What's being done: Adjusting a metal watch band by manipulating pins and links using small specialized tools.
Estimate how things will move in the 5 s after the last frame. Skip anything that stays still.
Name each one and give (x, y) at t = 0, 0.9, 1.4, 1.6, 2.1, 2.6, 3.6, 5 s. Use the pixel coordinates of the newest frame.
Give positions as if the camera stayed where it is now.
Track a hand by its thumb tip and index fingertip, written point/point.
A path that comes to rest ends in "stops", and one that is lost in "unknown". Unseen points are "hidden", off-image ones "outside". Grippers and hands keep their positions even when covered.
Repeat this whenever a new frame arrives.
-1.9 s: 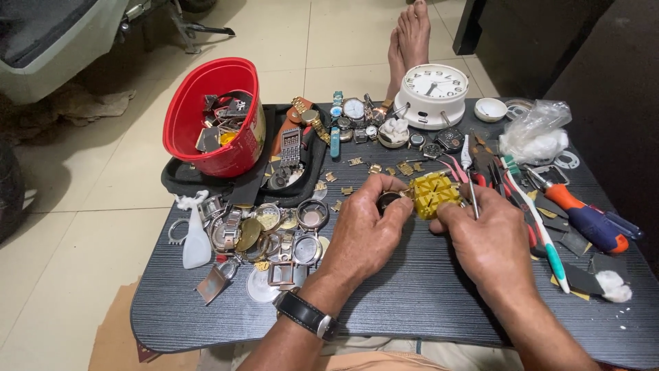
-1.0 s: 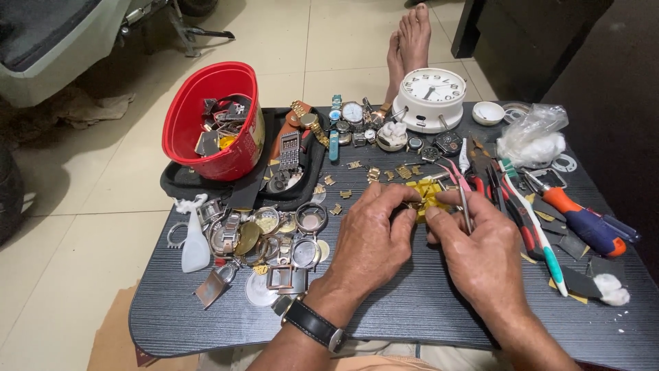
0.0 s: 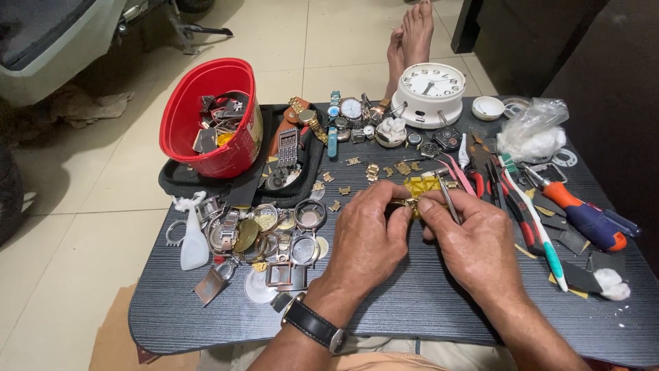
gold metal-band watch: (404, 204) (419, 204) (416, 205) (415, 204) (398, 199) (411, 203) (412, 203) (394, 205)
thin steel pin punch: (450, 202) (459, 196) (455, 192) (457, 190) (458, 185) (457, 192) (459, 187) (422, 205)
left hand: (402, 212)/(408, 197) (408, 210)/(423, 197) (406, 212)/(419, 198) (406, 211)/(420, 194) (406, 206)/(411, 191) (404, 209)/(419, 192) (406, 211)/(417, 184) (411, 248)/(425, 253)
right hand: (422, 205)/(421, 200) (432, 215)/(426, 200) (431, 198)/(426, 208) (429, 198)/(425, 208) (441, 193)/(433, 218) (427, 196)/(426, 210) (434, 189)/(432, 211) (433, 219)/(434, 218)

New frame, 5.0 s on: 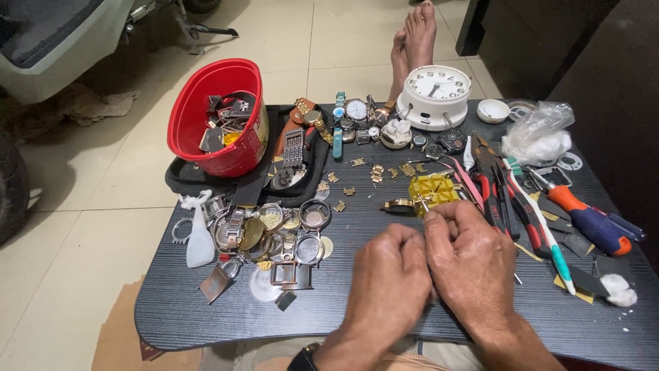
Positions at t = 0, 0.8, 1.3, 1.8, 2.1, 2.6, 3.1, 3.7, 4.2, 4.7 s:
thin steel pin punch: (425, 207) (428, 231) (426, 230) (427, 229) (425, 229) (425, 230) (426, 229) (426, 230) (422, 232) (424, 242)
small watchmaker's hammer: hidden (474, 221) (474, 221) (474, 221) (465, 219) (463, 216) (455, 191) (456, 179) (466, 173) (464, 196)
left hand: (414, 250)/(427, 256) (431, 242)/(437, 242) (431, 238)/(431, 231) (431, 239)/(432, 235) (430, 237)/(429, 234) (430, 237)/(429, 233) (431, 236)/(429, 232) (430, 237)/(430, 231) (420, 240)/(426, 233) (422, 247)/(430, 247)
right hand: (436, 221)/(436, 220) (497, 186)/(503, 194) (543, 205)/(552, 199) (483, 227)/(496, 237) (479, 234)/(493, 250) (472, 235)/(489, 250) (469, 221)/(476, 236) (467, 208)/(464, 213) (483, 203)/(477, 216) (474, 229)/(468, 237)

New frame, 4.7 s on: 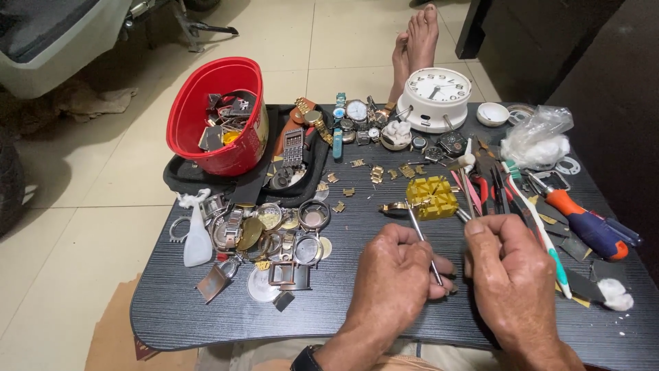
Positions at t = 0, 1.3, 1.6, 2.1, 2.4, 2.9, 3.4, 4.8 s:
thin steel pin punch: (424, 242) (420, 231) (420, 233) (427, 234) (425, 232) (388, 201) (421, 206) (442, 239)
small watchmaker's hammer: (467, 196) (437, 180) (435, 179) (434, 180) (436, 179) (445, 179) (455, 181) (476, 187)
left hand: (423, 248)/(430, 248) (423, 240)/(427, 238) (422, 241)/(426, 236) (428, 242)/(432, 237) (425, 242)/(431, 238) (394, 223)/(395, 216) (426, 225)/(448, 243) (447, 237)/(458, 260)
right hand: (474, 230)/(468, 238) (434, 198)/(449, 194) (433, 198)/(448, 194) (445, 201)/(444, 193) (447, 201)/(445, 194) (448, 203)/(449, 192) (455, 208)/(452, 197) (470, 219)/(470, 206)

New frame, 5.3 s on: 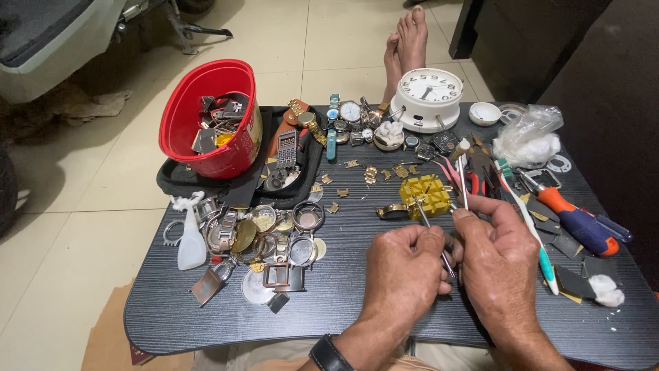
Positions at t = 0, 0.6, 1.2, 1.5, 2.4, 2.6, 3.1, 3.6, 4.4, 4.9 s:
thin steel pin punch: (435, 237) (437, 238) (437, 238) (438, 238) (437, 237) (438, 238) (438, 237) (439, 238) (425, 218) (392, 192)
small watchmaker's hammer: (463, 185) (466, 185) (464, 183) (458, 181) (454, 196) (458, 193) (456, 190) (462, 188) (476, 185) (448, 188)
left hand: (441, 233)/(451, 258) (443, 235)/(453, 254) (441, 234)/(454, 253) (443, 234)/(454, 255) (443, 234)/(456, 249) (444, 235)/(458, 250) (443, 232)/(456, 251) (444, 234)/(457, 249) (435, 227)/(444, 241) (403, 211)/(405, 242)
right hand: (462, 216)/(462, 205) (467, 216)/(465, 205) (469, 216)/(466, 206) (466, 216)/(462, 207) (480, 235)/(478, 235) (488, 239)/(484, 237) (483, 231)/(485, 237) (489, 226)/(490, 235) (467, 216)/(467, 219) (442, 213)/(458, 189)

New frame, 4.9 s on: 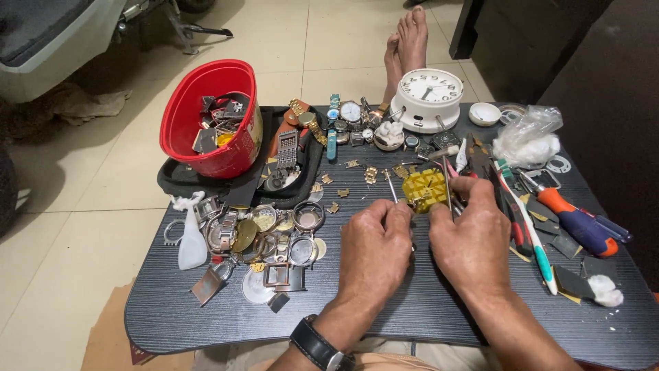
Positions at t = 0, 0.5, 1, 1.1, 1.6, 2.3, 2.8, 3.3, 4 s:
yellow watch band holder block: (424, 190) (412, 188) stops
thin steel pin punch: (392, 190) (388, 183) (393, 195) (395, 198) (400, 206) stops
left hand: (404, 209)/(406, 239) (386, 201)/(401, 211) (397, 211)/(410, 228) (393, 212)/(405, 228) (407, 225)/(413, 249) (407, 225)/(413, 246) (406, 226)/(413, 247) (410, 227)/(418, 242) (404, 226)/(412, 245)
right hand: (442, 210)/(458, 187) (421, 210)/(429, 186) (416, 208)/(428, 188) (418, 208)/(430, 188) (421, 208)/(433, 191) stops

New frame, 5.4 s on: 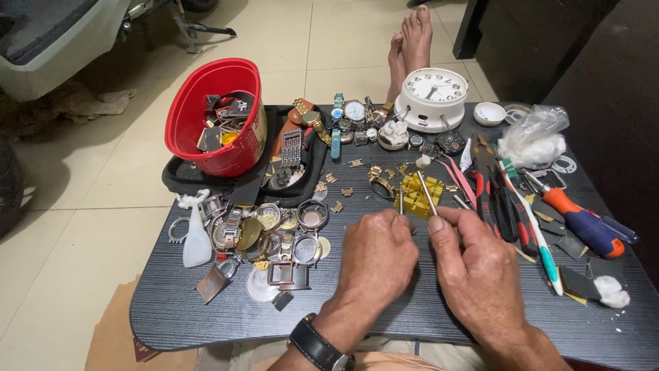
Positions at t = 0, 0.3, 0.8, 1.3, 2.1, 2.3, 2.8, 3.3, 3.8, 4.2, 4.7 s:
gold metal-band watch: (383, 188) (383, 188) (383, 188) (383, 188) (383, 188) (383, 188) (383, 188) (383, 188) (383, 188) (398, 188) (401, 190)
thin steel pin punch: (402, 203) (403, 203) (402, 204) (402, 203) (402, 203) (404, 201) (402, 203) (420, 204) hidden hidden hidden
small watchmaker's hammer: (427, 196) (423, 197) (444, 167) (426, 201) (459, 169) (438, 192) (431, 198) (448, 190) (441, 194) (439, 200) (439, 199)
left hand: (402, 223)/(411, 236) (399, 223)/(408, 241) (395, 224)/(402, 242) (397, 224)/(404, 243) (399, 224)/(405, 246) (399, 221)/(407, 244) (400, 225)/(407, 244) (415, 228)/(421, 240) (422, 229)/(428, 208) (383, 197)/(392, 182) (389, 197)/(396, 190)
right hand: (436, 228)/(438, 219) (437, 230)/(436, 224) (458, 207)/(456, 190) (447, 237)/(437, 225) (468, 208)/(470, 187) (454, 224)/(453, 220) (444, 230)/(443, 221) (458, 218)/(460, 197) (456, 204)/(447, 218) (430, 206)/(435, 189) (410, 208)/(425, 185)

